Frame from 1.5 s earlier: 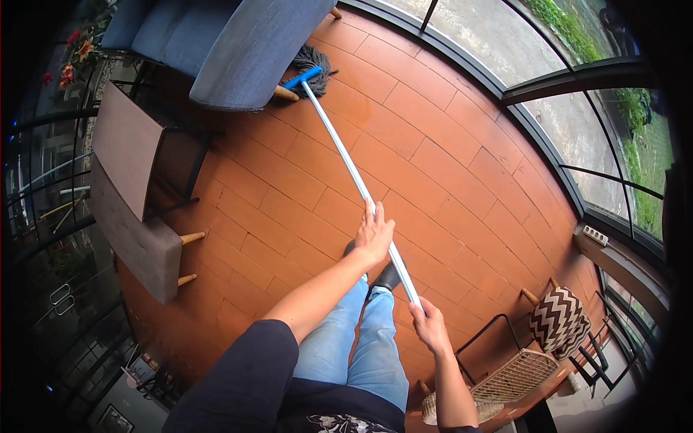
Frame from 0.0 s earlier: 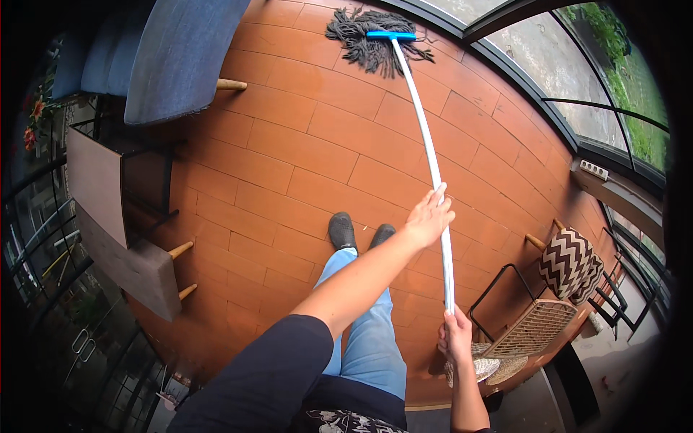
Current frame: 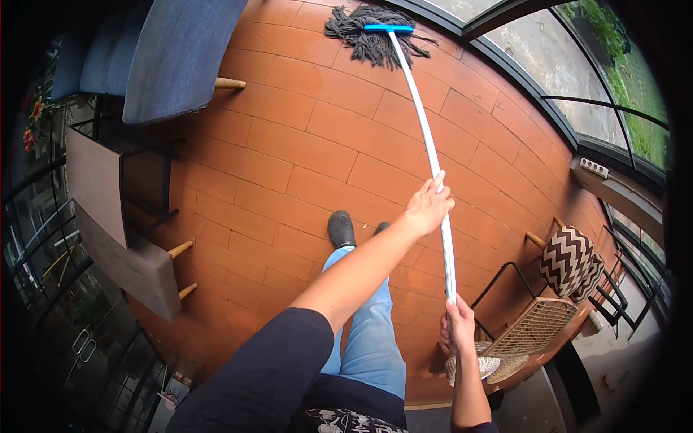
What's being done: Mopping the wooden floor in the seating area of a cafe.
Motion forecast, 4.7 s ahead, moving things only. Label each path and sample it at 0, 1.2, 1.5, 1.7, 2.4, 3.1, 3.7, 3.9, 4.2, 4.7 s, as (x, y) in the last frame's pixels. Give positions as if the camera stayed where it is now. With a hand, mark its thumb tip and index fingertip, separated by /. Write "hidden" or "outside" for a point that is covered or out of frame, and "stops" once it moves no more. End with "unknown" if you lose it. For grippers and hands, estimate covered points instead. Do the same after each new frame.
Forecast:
string mop with blue head and white handle: (429, 141) (347, 134) (372, 193) (365, 179) (408, 216) (413, 185) (290, 261) (321, 263) (338, 293) (313, 333)
left hand: (437, 210)/(442, 206) (361, 194)/(365, 188) (407, 307)/(413, 307) (396, 276)/(401, 277) (418, 327)/(424, 328) (432, 276)/(440, 266) (361, 272)/(357, 252) (412, 267)/(409, 249) (420, 269)/(401, 257) (352, 302)/(351, 299)
right hand: (449, 299)/(442, 294) (387, 284)/(383, 282) (421, 381)/(418, 379) (418, 364)/(413, 361) (417, 403)/(412, 399) (459, 360)/(454, 354) (446, 329)/(454, 318) (509, 320)/(513, 308) (507, 303)/(511, 288) (386, 319)/(391, 309)

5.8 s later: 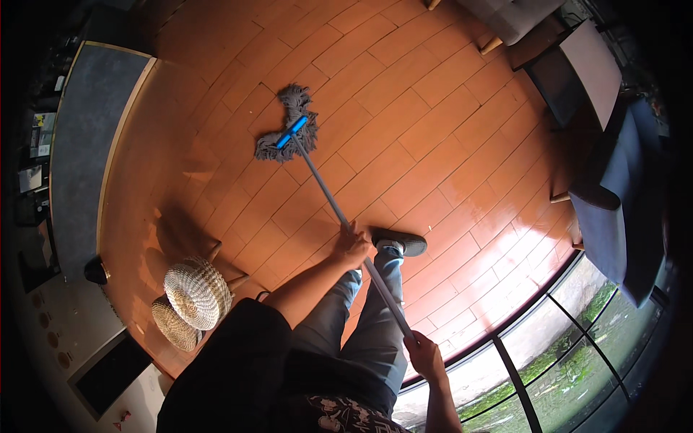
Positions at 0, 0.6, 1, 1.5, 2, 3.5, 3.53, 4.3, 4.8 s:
string mop with blue head and white handle: (327, 194) (299, 199) (267, 165) (300, 223) (266, 193) (367, 276) (367, 273) (383, 293) (400, 235)
left hand: (364, 251)/(363, 249) (339, 244)/(338, 245) (293, 205)/(297, 197) (354, 276)/(351, 273) (301, 232)/(302, 230) (395, 356)/(396, 355) (393, 349)/(394, 346) (388, 376)/(385, 375) (383, 287)/(382, 288)
right hand: (407, 338)/(408, 336) (381, 340)/(387, 334) (333, 270)/(335, 269) (396, 351)/(395, 353) (344, 302)/(347, 301) (406, 427)/(405, 425) (404, 421)/(403, 419) outside (380, 370)/(380, 370)

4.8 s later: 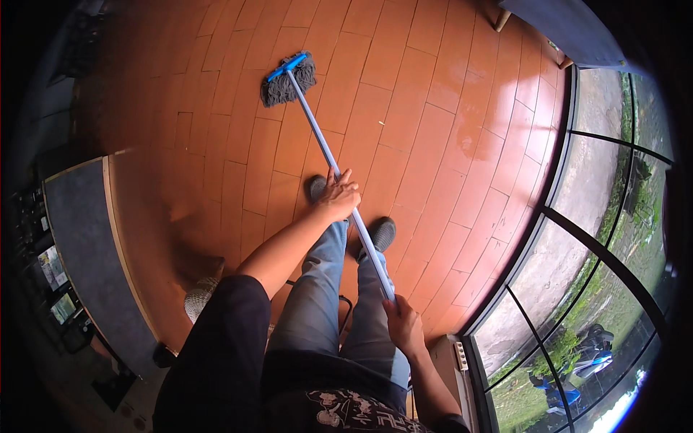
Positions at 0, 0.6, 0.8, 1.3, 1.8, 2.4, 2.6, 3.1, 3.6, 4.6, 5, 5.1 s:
string mop with blue head and white handle: (321, 139) (380, 198) (362, 134) (378, 245) (388, 143) (394, 275) (416, 232) (420, 262) (465, 256) (499, 266) (472, 310) (459, 333)
left hand: (350, 205)/(350, 207) (390, 289)/(388, 291) (359, 194)/(365, 197) (384, 342)/(383, 343) (368, 213)/(370, 216) (366, 354)/(368, 353) (385, 301)/(391, 300) (384, 331)/(388, 329) (415, 293)/(422, 292) (448, 281)/(451, 282) (418, 329)/(419, 331) (405, 353)/(405, 355)
right hand: (389, 302)/(393, 303) (398, 381)/(398, 388) (375, 307)/(371, 312) (387, 427)/(384, 432) (365, 324)/(358, 333) (359, 431)/outside (371, 390)/(364, 392) (368, 410)/(362, 409) (387, 381)/(380, 382) (405, 365)/(400, 360) (379, 409)/(379, 403) (365, 432)/(365, 430)

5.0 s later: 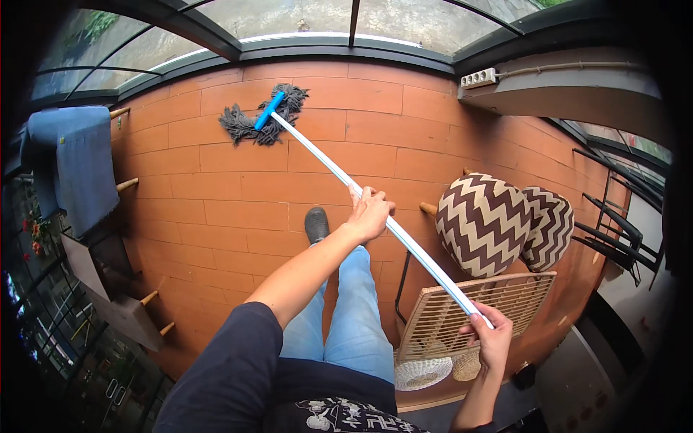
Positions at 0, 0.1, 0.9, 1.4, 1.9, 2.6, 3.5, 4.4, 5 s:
string mop with blue head and white handle: (327, 162) (371, 167) (223, 105) (282, 102) (499, 157) (298, 104) (333, 109) (520, 202) (499, 195)
left hand: (383, 220)/(389, 215) (421, 234)/(430, 230) (259, 122)/(256, 114) (328, 132)/(331, 130) (507, 218)/(508, 210) (340, 141)/(326, 142) (399, 169)/(377, 163) (488, 238)/(490, 235) (475, 241)/(473, 237)
right hand: (473, 314)/(472, 303) (514, 337)/(515, 330) (323, 150)/(331, 133) (467, 199)/(486, 190) (571, 366)/(590, 347) (452, 254)/(454, 251) (516, 348)/(523, 338) (496, 388)/(496, 385) (512, 395)/(511, 397)

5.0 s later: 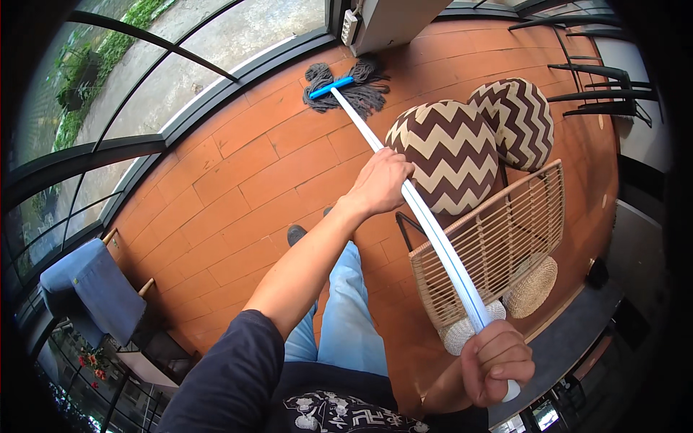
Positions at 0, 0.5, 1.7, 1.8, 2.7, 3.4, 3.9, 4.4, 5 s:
string mop with blue head and white handle: (365, 130) (385, 175) (258, 215) (249, 218) (286, 256) (394, 284) (349, 306) (398, 305) (280, 340)
left hand: (408, 184)/(404, 182) (460, 234)/(446, 230) (375, 219)/(370, 217) (364, 218)/(360, 217) (398, 270)/(384, 269) (472, 327)/(457, 325) (397, 280)/(394, 279) (449, 290)/(444, 288) (316, 311)/(311, 314)
right hand: (491, 367)/(494, 369) (547, 432)/(549, 427) outside outside outside unknown

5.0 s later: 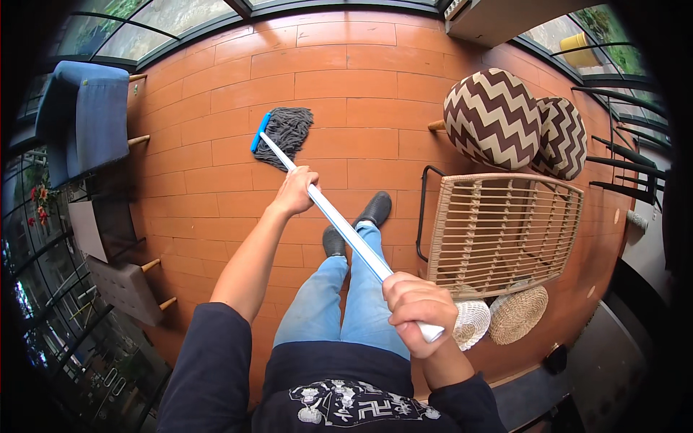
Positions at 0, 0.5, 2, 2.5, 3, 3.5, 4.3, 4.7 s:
string mop with blue head and white handle: (286, 160) (402, 237) (423, 295) (348, 296) (341, 347) (359, 352) (415, 354) (426, 316)
left hand: (321, 190)/(315, 191) (450, 278)/(441, 271) (435, 291)/(434, 288) (370, 282)/(355, 281) (378, 339)/(367, 341) (391, 347)/(382, 348) (419, 356)/(418, 356) (422, 312)/(417, 313)
right hand: (407, 323)/(405, 321) outside/(514, 432) (493, 405)/(496, 403) (402, 391)/(402, 389) outside/(417, 432) outside outside (420, 430)/(420, 428)

